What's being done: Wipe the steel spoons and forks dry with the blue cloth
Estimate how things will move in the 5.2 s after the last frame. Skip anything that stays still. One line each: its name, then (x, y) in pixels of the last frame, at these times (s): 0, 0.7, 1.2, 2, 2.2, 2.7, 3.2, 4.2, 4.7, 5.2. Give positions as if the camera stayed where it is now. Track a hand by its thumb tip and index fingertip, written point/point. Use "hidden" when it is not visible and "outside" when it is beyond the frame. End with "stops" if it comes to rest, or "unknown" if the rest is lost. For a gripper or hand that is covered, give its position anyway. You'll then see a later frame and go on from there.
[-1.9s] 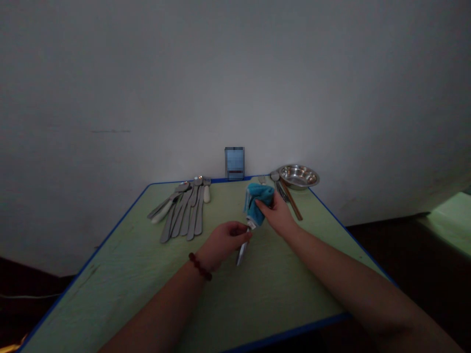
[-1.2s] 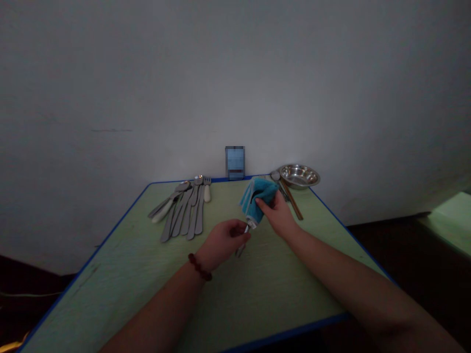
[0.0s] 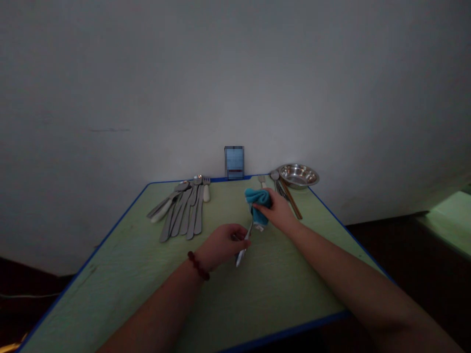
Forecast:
blue cloth: (258, 205) (259, 202) (251, 207) (255, 204) (256, 204) (259, 201) (251, 207) (261, 195) (257, 198) (253, 203)
steel spoon: (248, 232) (247, 230) (245, 230) (245, 230) (245, 228) (246, 227) (246, 227) (251, 226) (249, 226) (249, 220)
left hand: (251, 243)/(250, 243) (248, 239)/(249, 239) (249, 234)/(249, 236) (248, 239)/(250, 238) (246, 238)/(248, 236) (245, 237)/(247, 236) (245, 238)/(247, 238) (252, 236)/(252, 236) (252, 233)/(253, 231) (251, 230)/(251, 234)
right hand: (254, 206)/(257, 195) (256, 202)/(257, 192) (250, 209)/(250, 197) (251, 208)/(254, 195) (253, 208)/(255, 196) (261, 204)/(257, 194) (261, 210)/(245, 205) (261, 196)/(262, 188) (259, 196)/(261, 189) (254, 200)/(255, 194)

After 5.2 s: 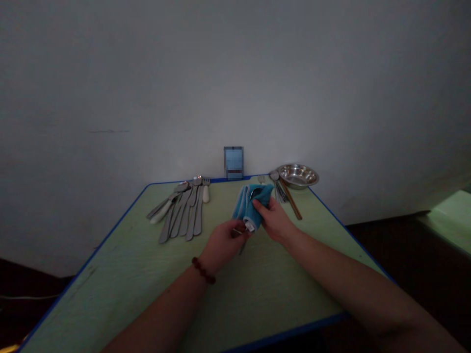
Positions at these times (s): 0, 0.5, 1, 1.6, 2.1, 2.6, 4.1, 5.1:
blue cloth: (252, 204) (252, 203) (255, 199) (251, 203) (255, 200) (250, 206) (244, 224) (239, 228)
steel spoon: (248, 221) (249, 218) (255, 214) (255, 209) (256, 210) (252, 204) (237, 210) (230, 211)
left hand: (250, 232)/(250, 235) (252, 233)/(254, 228) (250, 237)/(250, 238) (251, 235)/(251, 237) (253, 236)/(253, 237) (253, 233)/(252, 235) (232, 211)/(233, 206) (228, 206)/(227, 210)
right hand: (253, 201)/(254, 195) (253, 200)/(254, 195) (259, 195)/(259, 191) (256, 199)/(255, 197) (258, 195)/(258, 195) (253, 201)/(252, 201) (240, 221)/(238, 213) (236, 228)/(236, 221)

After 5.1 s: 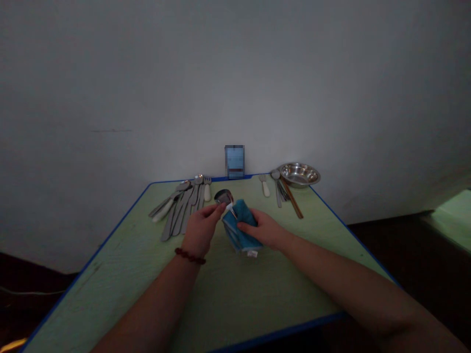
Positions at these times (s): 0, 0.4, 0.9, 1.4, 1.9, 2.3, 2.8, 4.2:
blue cloth: (240, 227) (240, 227) (241, 227) (240, 227) (240, 226) (242, 226) (242, 225) (253, 214)
steel spoon: (231, 209) (229, 209) (228, 208) (225, 208) (222, 208) (219, 206) (218, 203) (228, 190)
left hand: (228, 205)/(228, 208) (221, 202)/(221, 206) (234, 209)/(236, 209) (230, 207)/(231, 209) (224, 204)/(224, 206) (218, 202)/(218, 204) (225, 207)/(219, 201) (230, 190)/(229, 189)
right hand: (237, 226)/(237, 219) (237, 226)/(236, 219) (237, 225)/(238, 219) (237, 225)/(237, 218) (237, 224)/(238, 218) (237, 224)/(239, 217) (238, 222)/(240, 216) (248, 212)/(248, 205)

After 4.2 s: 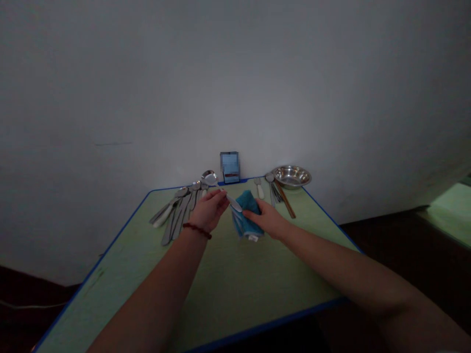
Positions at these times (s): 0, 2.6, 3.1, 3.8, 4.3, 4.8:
blue cloth: (247, 215) (291, 222) (292, 222) (291, 225) (279, 227) (240, 223)
steel spoon: (224, 193) hidden (275, 189) stops
right hand: (242, 212)/(242, 207) (294, 227)/(290, 219) (294, 226)/(290, 219) (290, 225)/(287, 217) (278, 224)/(277, 219) (238, 221)/(238, 216)

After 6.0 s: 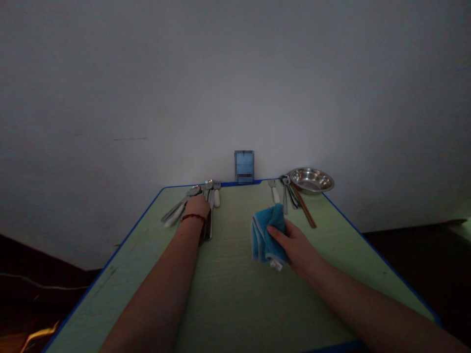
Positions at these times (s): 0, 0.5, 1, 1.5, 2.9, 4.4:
blue cloth: (269, 235) (268, 235) (268, 234) (269, 234) (269, 233) (273, 226)
steel spoon: (206, 191) (207, 190) (207, 191) (206, 192) (202, 192) (239, 193)
left hand: (207, 202)/(205, 204) (208, 203)/(206, 204) (208, 203)/(206, 205) (204, 203)/(204, 204) (203, 196)/(202, 194) (242, 201)/(239, 198)
right hand: (268, 227)/(266, 222) (268, 227)/(266, 222) (269, 227)/(266, 222) (269, 227)/(267, 222) (269, 225)/(267, 220) (273, 218)/(272, 214)

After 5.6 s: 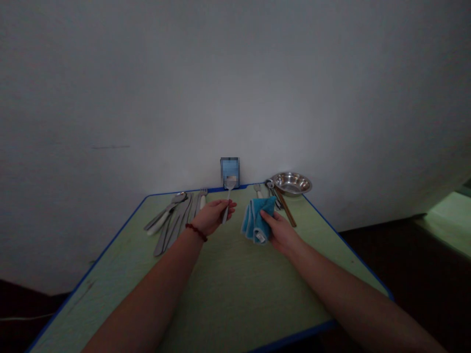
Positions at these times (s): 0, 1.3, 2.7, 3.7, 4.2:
blue cloth: (258, 219) (251, 203) (243, 200) (247, 202) (252, 200)
steel spoon: (228, 200) (231, 221) (231, 220) (235, 224) (237, 225)
left hand: (229, 202)/(232, 204) (236, 226)/(236, 230) (234, 229)/(232, 235) (237, 234)/(235, 239) (238, 234)/(237, 240)
right hand: (260, 211)/(258, 210) (251, 209)/(251, 195) (246, 214)/(235, 209) (249, 213)/(239, 206) (253, 210)/(245, 202)

